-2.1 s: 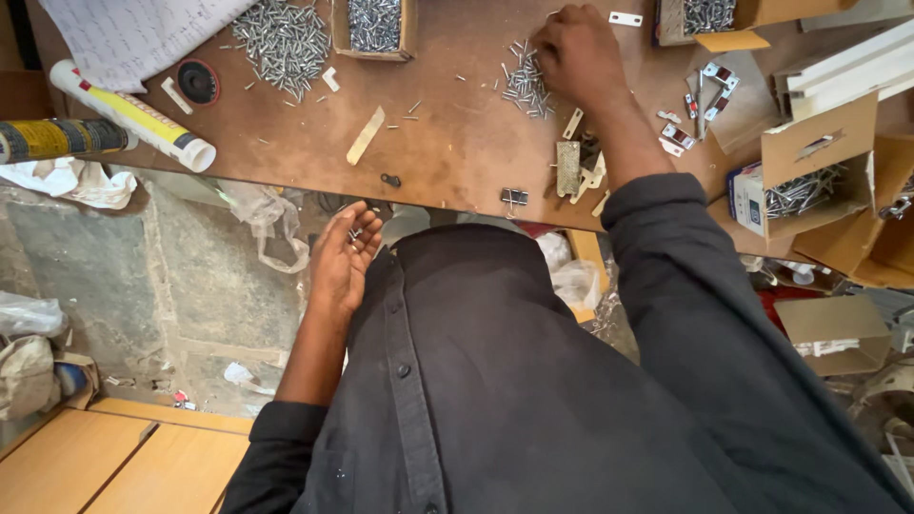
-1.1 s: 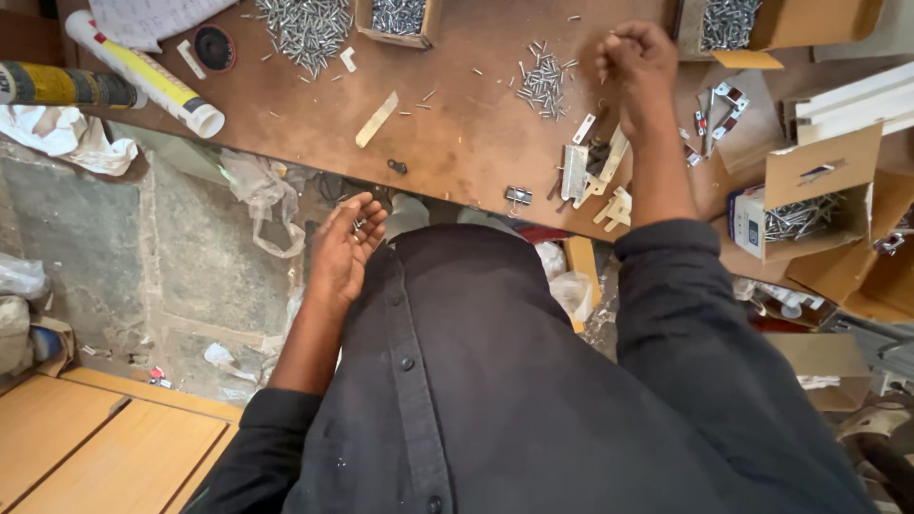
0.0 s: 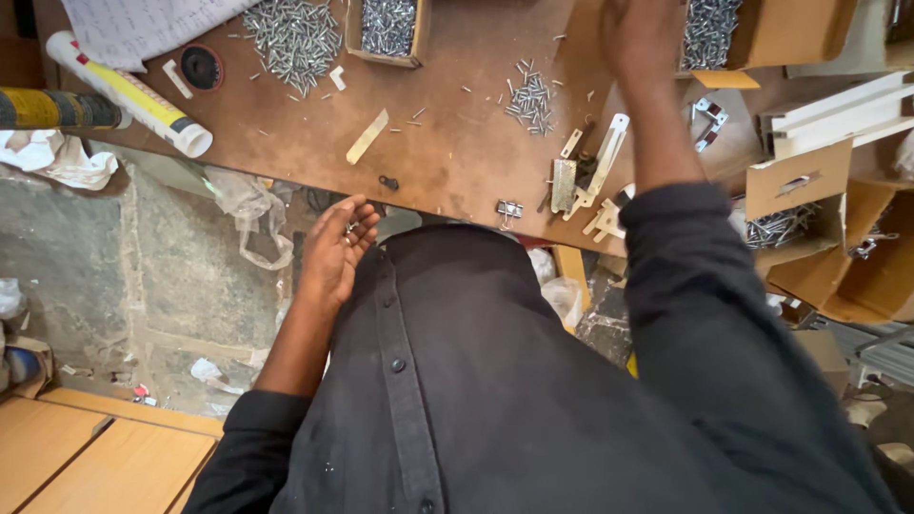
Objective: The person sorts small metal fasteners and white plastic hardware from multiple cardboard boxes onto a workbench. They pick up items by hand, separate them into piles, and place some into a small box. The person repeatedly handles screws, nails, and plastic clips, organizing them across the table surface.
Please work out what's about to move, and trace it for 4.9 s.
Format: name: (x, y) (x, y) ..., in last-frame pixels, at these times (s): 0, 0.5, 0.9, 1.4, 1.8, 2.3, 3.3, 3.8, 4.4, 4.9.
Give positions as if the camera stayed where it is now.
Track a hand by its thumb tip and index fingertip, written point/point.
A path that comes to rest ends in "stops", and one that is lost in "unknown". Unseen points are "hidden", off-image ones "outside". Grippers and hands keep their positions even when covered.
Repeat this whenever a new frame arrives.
handful of small silver screws: (350, 228) (362, 210) (383, 170) hidden hidden hidden hidden hidden hidden hidden
left hand: (344, 207)/(358, 200) (355, 192)/(371, 187) (372, 138)/(390, 141) (304, 25)/(310, 13) (286, 25)/outside (327, 191)/(317, 175) (369, 227)/(360, 210) (359, 228)/(353, 213) (361, 235)/(356, 218) (367, 235)/(359, 217)

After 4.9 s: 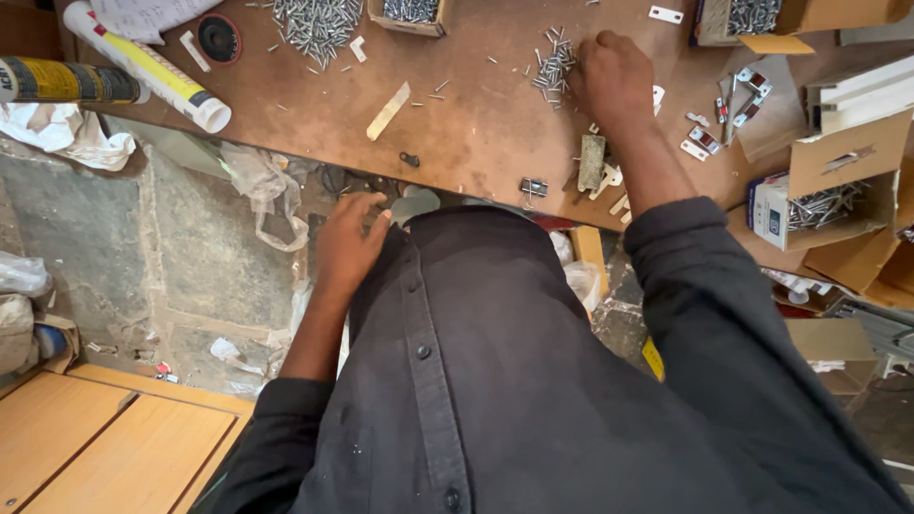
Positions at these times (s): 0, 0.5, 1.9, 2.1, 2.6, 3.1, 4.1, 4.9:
handful of small silver screws: hidden (635, 76) hidden hidden hidden hidden hidden (458, 116)
left hand: (387, 214)/(379, 195) (384, 213)/(378, 195) (354, 249)/(349, 241) (349, 256)/(342, 248) (349, 252)/(343, 244) (352, 260)/(349, 254) (353, 254)/(345, 246) (400, 129)/(425, 125)
right hand: (580, 70)/(589, 64) (647, 59)/(638, 63) (578, 60)/(575, 48) (586, 50)/(591, 42) (546, 39)/(558, 31) (548, 40)/(556, 34) (570, 25)/(578, 28) (487, 88)/(447, 93)

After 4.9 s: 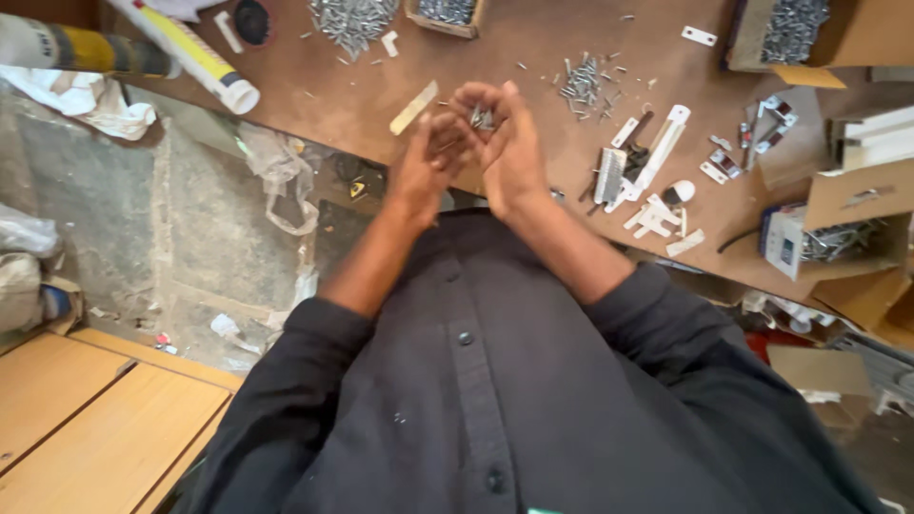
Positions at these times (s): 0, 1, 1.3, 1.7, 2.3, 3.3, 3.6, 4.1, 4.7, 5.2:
left hand: (423, 126)/(448, 124) (350, 2)/outside outside (337, 26)/(349, 12) (388, 171)/(392, 164) (359, 266)/(356, 257) (358, 259)/(353, 251) (357, 267)/(357, 259) (360, 258)/(357, 249) (351, 268)/(346, 258)
right hand: (514, 93)/(474, 95) (381, 221)/(384, 209) outside (7, 449)/(11, 423) (271, 297)/(266, 268) (585, 55)/(578, 60) (527, 52)/(533, 62) (518, 46)/(519, 45) (464, 72)/(469, 55) (456, 100)/(452, 92)

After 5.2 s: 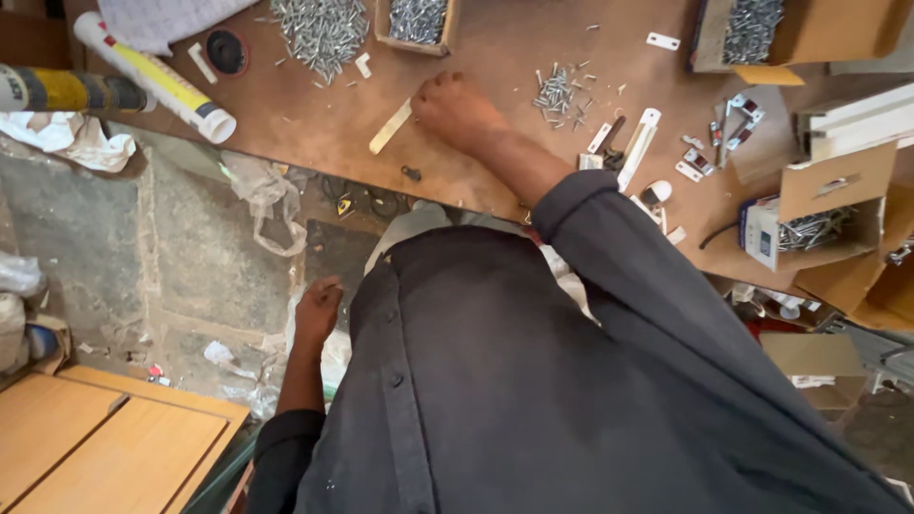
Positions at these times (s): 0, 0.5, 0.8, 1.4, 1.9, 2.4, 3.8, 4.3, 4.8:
few small silver screws: hidden hidden hidden (497, 158) (533, 159) (465, 196) hidden (527, 180) (527, 170)
left hand: (341, 287)/(336, 277) (350, 280)/(348, 273) (346, 277)/(344, 270) (359, 242)/(358, 233) (365, 204)/(363, 195) (312, 202)/(315, 196) (391, 215)/(391, 203) (367, 298)/(364, 295) (376, 279)/(375, 274)
right hand: (434, 115)/(429, 108) (418, 110)/(420, 111) (428, 122)/(429, 101) (501, 136)/(497, 149) (530, 142)/(534, 129) (461, 186)/(463, 178) (557, 196)/(564, 184) (528, 162)/(525, 151) (522, 152)/(522, 139)

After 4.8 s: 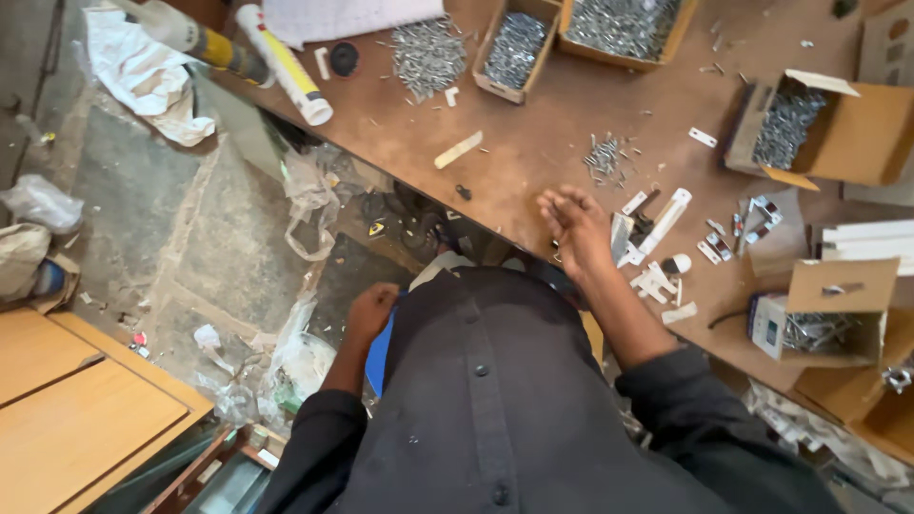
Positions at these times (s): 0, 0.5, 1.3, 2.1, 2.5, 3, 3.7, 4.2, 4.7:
few small silver screws: (563, 220) (586, 262) hidden hidden hidden hidden hidden hidden hidden
left hand: (397, 287)/(397, 283) (392, 74)/(392, 76) (421, 169)/(422, 161) (421, 205)/(420, 201) (440, 195)/(439, 193) (414, 215)/(424, 214) (350, 230)/(350, 229) (374, 262)/(376, 260) (391, 267)/(390, 261)
right hand: (563, 203)/(565, 193) (597, 244)/(594, 234) (628, 167)/(638, 159) (698, 59)/(695, 51) (631, 163)/(641, 151) (522, 250)/(530, 251) (630, 157)/(640, 146) (680, 137)/(675, 136) (636, 158)/(640, 154)

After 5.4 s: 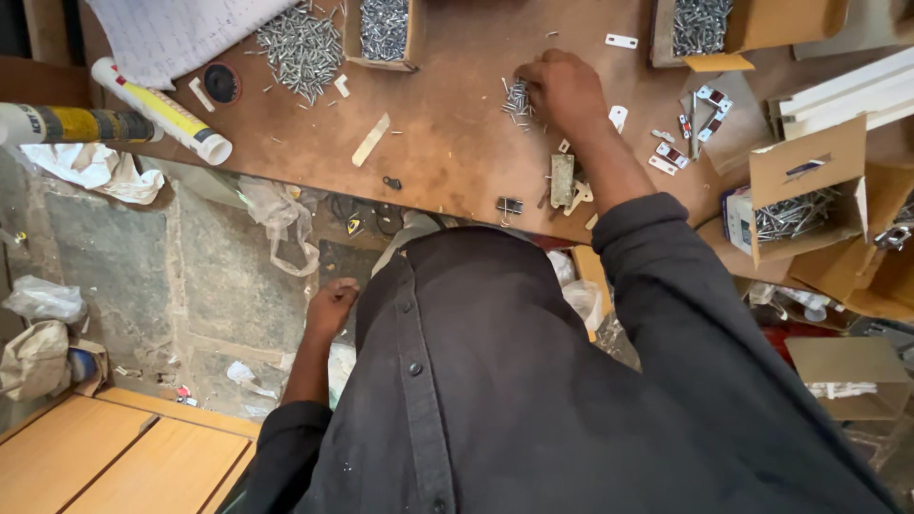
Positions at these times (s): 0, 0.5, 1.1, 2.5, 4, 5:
left hand: (358, 287)/(356, 280) (357, 294)/(357, 288) (338, 284)/(337, 278) (357, 280)/(357, 273) (437, 165)/(438, 155) (489, 69)/(487, 62)
right hand: (532, 85)/(521, 73) (584, 73)/(583, 69) (527, 105)/(527, 91) (520, 79)/(519, 74) (456, 231)/(462, 225) (596, 290)/(602, 283)

